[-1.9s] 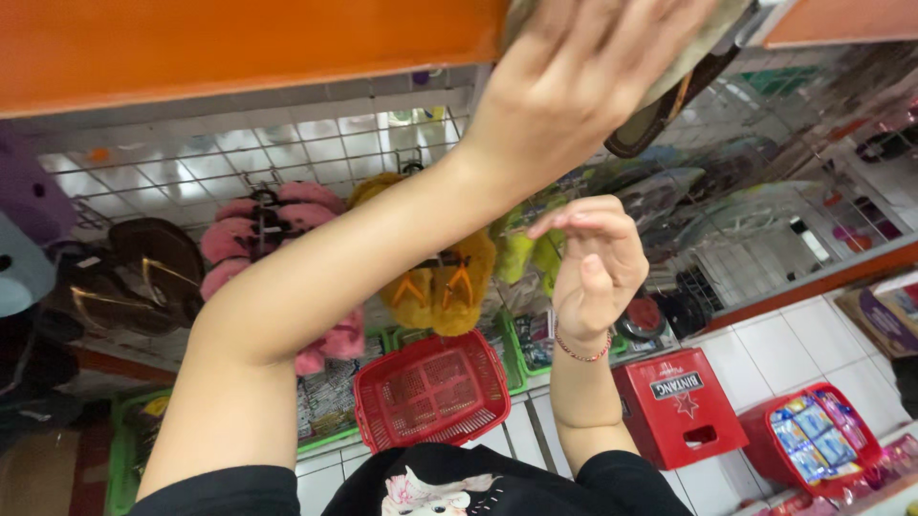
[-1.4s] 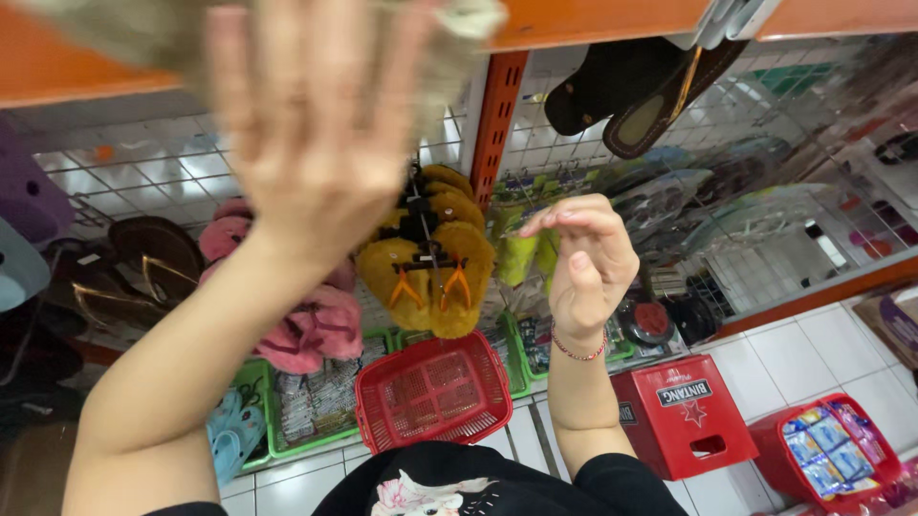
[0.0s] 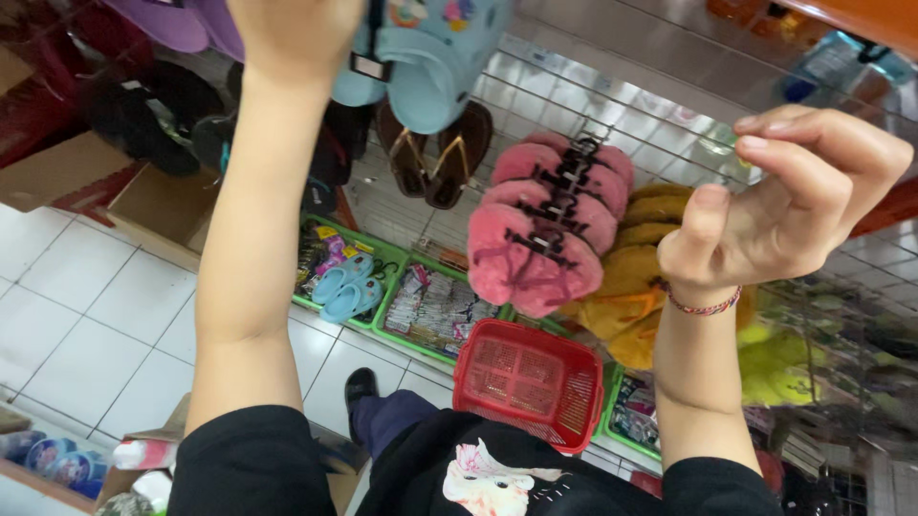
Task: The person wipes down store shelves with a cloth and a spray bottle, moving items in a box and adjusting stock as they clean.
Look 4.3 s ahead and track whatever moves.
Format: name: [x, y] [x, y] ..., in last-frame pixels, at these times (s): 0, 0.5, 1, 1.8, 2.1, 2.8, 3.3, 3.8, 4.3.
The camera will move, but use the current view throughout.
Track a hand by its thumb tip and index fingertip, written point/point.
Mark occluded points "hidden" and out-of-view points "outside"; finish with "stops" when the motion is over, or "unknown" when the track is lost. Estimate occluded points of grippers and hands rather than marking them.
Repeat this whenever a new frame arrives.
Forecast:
right hand: [717, 176]/[756, 136] [498, 30]/outside outside outside outside outside outside [664, 145]/[791, 124] outside

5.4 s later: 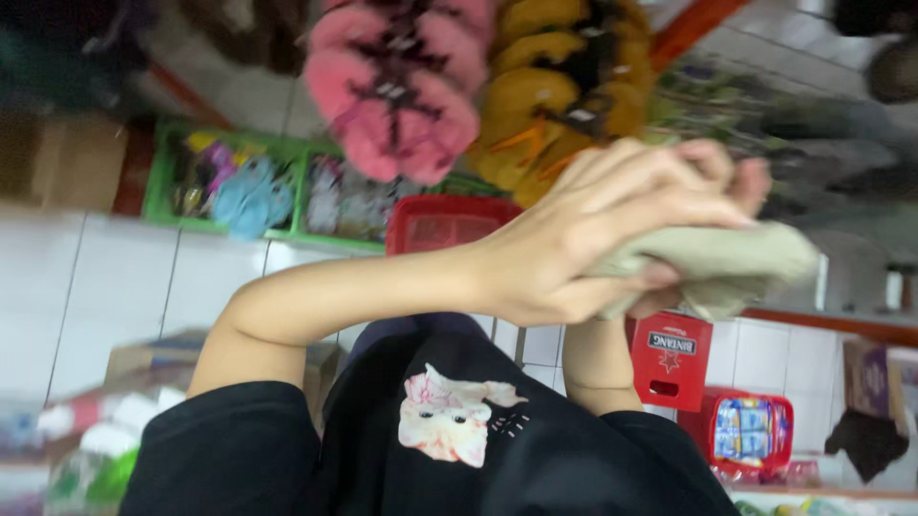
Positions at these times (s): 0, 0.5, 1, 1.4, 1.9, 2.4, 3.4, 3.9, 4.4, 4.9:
olive green cloth: [710, 265] [242, 365] [153, 466] [161, 462] [143, 460] [159, 458] outside hidden hidden hidden
white checkered cloth: hidden hidden [68, 495] [68, 495] [63, 496] [94, 454] [50, 398] outside hidden hidden
left hand: [658, 276]/[716, 216] [251, 350]/[234, 334] [207, 462]/[189, 466] [140, 476]/[116, 486] [111, 459]/[89, 465] [112, 480]/[124, 477] [168, 414]/[35, 362] [111, 155]/outside unknown
right hand: [617, 265]/[635, 176] [282, 321]/[281, 294] [188, 417]/[184, 405] [183, 425]/[182, 414] [177, 428]/[160, 420] [164, 432]/[164, 416] [163, 386]/[157, 321] [550, 376]/[566, 262] outside outside

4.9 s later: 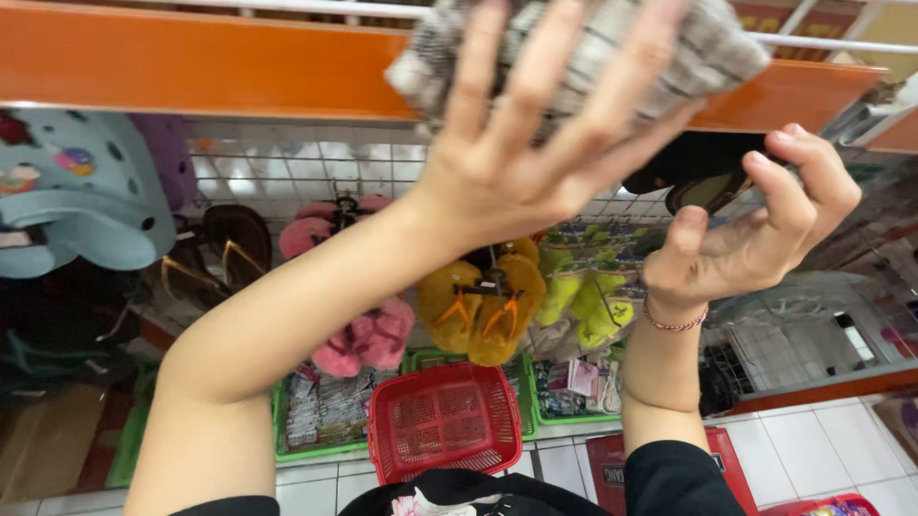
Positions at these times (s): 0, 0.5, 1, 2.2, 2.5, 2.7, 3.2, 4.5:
white checkered cloth: [581, 60] [823, 79] [326, 71] outside outside outside outside outside
left hand: [587, 144]/[648, 92] [796, 149]/[882, 87] [375, 141]/[337, 54] outside outside outside outside outside
right hand: [690, 200]/[751, 159] [781, 230]/[843, 193] [660, 206]/[711, 172] outside outside outside outside outside

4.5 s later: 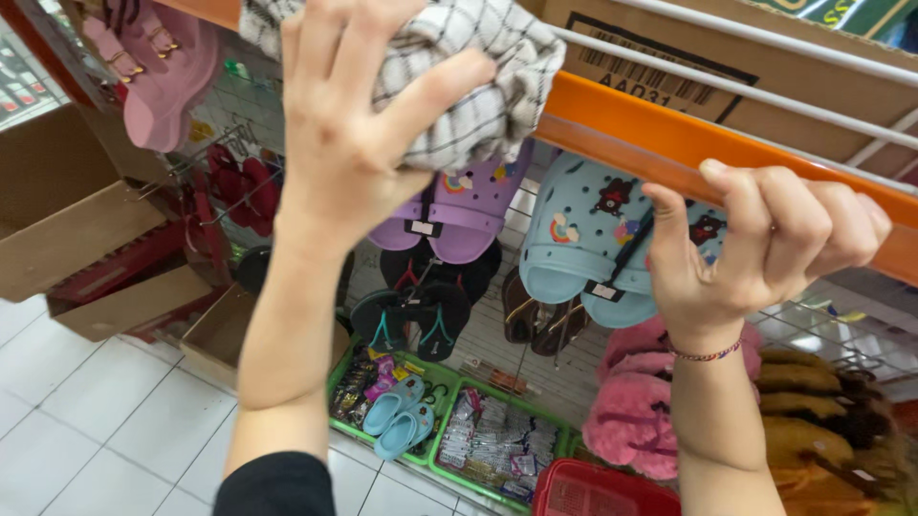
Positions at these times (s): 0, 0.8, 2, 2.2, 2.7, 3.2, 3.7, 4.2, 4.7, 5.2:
white checkered cloth: [438, 75] [604, 135] outside outside outside outside outside outside outside outside
left hand: [429, 139]/[459, 81] [573, 153]/[655, 119] outside outside outside outside outside outside outside outside
right hand: [642, 196]/[714, 170] [671, 185]/[733, 163] outside outside outside outside outside outside outside outside

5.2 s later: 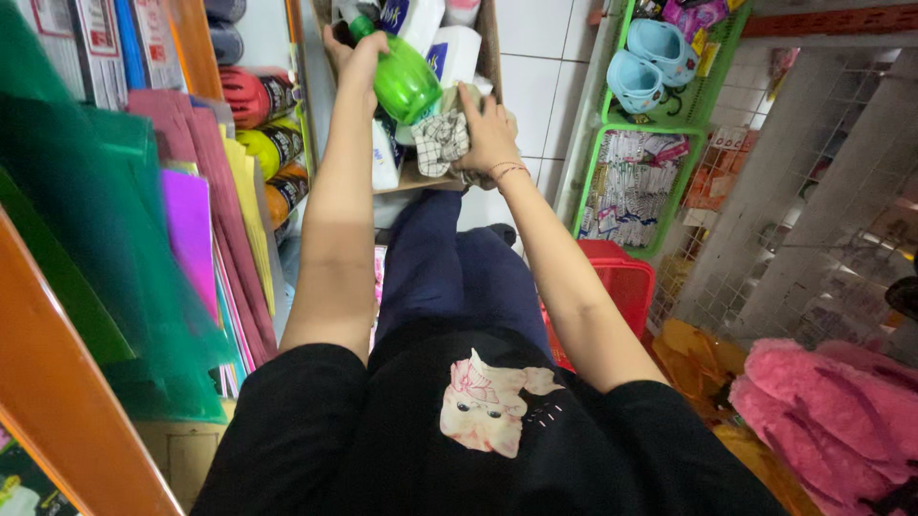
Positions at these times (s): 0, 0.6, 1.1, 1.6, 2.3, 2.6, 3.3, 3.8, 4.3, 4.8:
olive green cloth: [456, 100] hidden hidden hidden outside outside outside outside hidden hidden
white checkered cloth: [443, 142] [530, 128] [765, 313] outside outside outside outside outside outside outside
green spray bottle: [400, 77] [431, 85] [723, 298] outside outside outside outside outside outside outside
left hand: [381, 44]/[327, 21] [417, 51]/[414, 44] [745, 270]/[716, 269] outside/[755, 506] outside outside outside outside outside outside
right hand: [454, 169]/[458, 78] [514, 131]/[545, 90] [734, 286]/[796, 289] [684, 487]/[708, 507] outside outside outside outside outside [494, 509]/[485, 514]

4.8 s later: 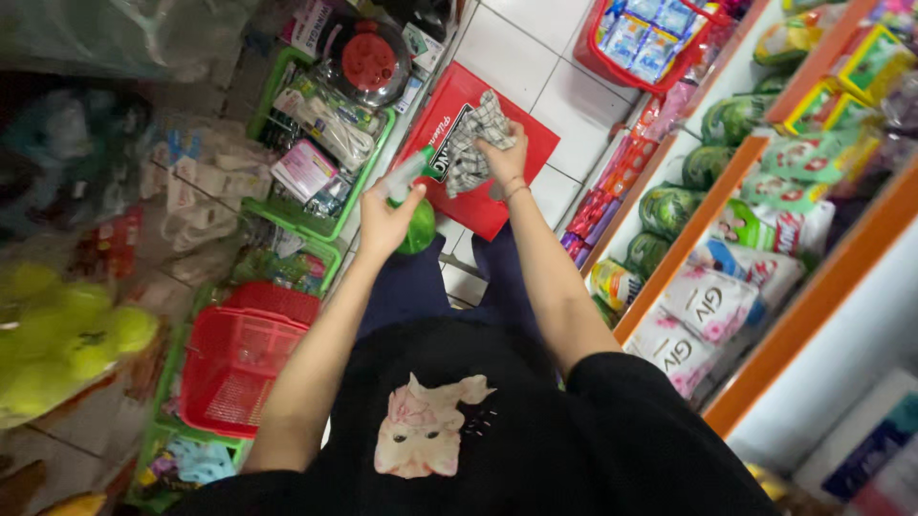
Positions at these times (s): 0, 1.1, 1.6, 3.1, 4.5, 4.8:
white checkered cloth: [476, 140] hidden [449, 138] stops
green spray bottle: [412, 212] outside outside hidden [453, 104] [427, 169]
left hand: [421, 188]/[415, 164] outside unknown
right hand: [476, 137]/[502, 117] [494, 463]/[446, 448] outside unknown

